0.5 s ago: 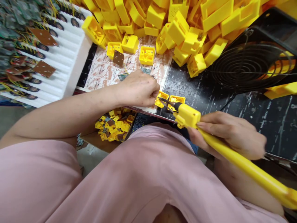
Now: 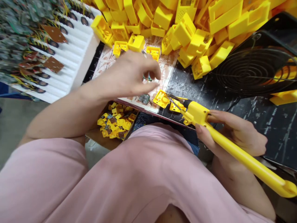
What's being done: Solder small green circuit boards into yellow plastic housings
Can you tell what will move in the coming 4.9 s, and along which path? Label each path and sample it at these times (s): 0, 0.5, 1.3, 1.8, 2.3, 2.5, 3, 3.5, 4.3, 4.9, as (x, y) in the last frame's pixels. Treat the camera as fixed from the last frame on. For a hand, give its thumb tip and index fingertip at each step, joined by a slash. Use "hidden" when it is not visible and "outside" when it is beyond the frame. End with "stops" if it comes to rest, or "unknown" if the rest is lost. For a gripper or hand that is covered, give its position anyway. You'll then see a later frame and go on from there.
yellow soldering gun: (197, 115) (200, 116) (190, 115) (204, 114) (213, 106) (217, 102) (206, 92) (198, 93) (210, 99) (213, 110)
yellow plastic housing: (177, 106) (177, 106) (177, 106) (177, 106) (177, 106) (177, 106) (180, 104) (172, 102) (167, 102) (167, 102)
yellow plastic housing: (162, 99) (162, 99) (163, 99) (164, 99) (156, 90) stops
green circuit board with wires: (128, 76) (128, 76) (128, 76) (128, 76) hidden hidden hidden hidden (139, 93) hidden
green circuit board with wires: (149, 73) (149, 73) (149, 73) (149, 73) (149, 73) (149, 73) (149, 73) (144, 71) (143, 105) hidden
left hand: (154, 85)/(153, 84) (139, 90)/(143, 87) (156, 90)/(153, 93) (156, 91)/(155, 94) (155, 81)/(154, 77) (152, 68)/(142, 65) (156, 70)/(151, 68) (151, 69)/(149, 72) (139, 98)/(138, 101) (158, 101)/(161, 103)
right hand: (194, 122)/(207, 108) (196, 123)/(215, 119) (188, 124)/(196, 118) (196, 124)/(202, 124) unknown

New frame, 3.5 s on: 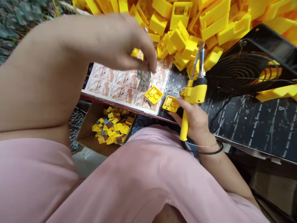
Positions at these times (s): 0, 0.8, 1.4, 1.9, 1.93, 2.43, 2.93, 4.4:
yellow soldering gun: (195, 94) (207, 99) (211, 110) (214, 120) (212, 120) (196, 124) (198, 125) (195, 123)
green circuit board with wires: (144, 76) (143, 108) hidden hidden hidden hidden hidden hidden
left hand: (151, 74)/(148, 76) (139, 101)/(137, 104) (157, 104)/(160, 105) (157, 104)/(157, 107) (157, 104)/(157, 106) (156, 103)/(155, 107) (157, 104)/(155, 107) (158, 103)/(155, 107)
right hand: (171, 112)/(174, 99) (184, 112)/(186, 109) (198, 135)/(205, 111) (221, 128)/(231, 113) (218, 127)/(232, 112) (194, 132)/(205, 134) (199, 135)/(202, 138) (194, 130)/(203, 134)

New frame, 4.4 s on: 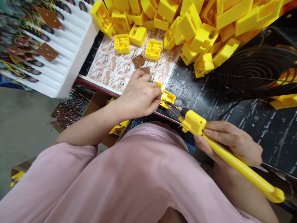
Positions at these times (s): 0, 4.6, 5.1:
yellow soldering gun: (194, 123) (204, 118) (219, 110)
yellow plastic housing: (154, 50) (154, 50) (159, 55)
left hand: (158, 97)/(154, 102) (159, 92)/(160, 93) (164, 65)/(161, 53)
right hand: (191, 130)/(200, 135) (195, 133)/(215, 121) unknown

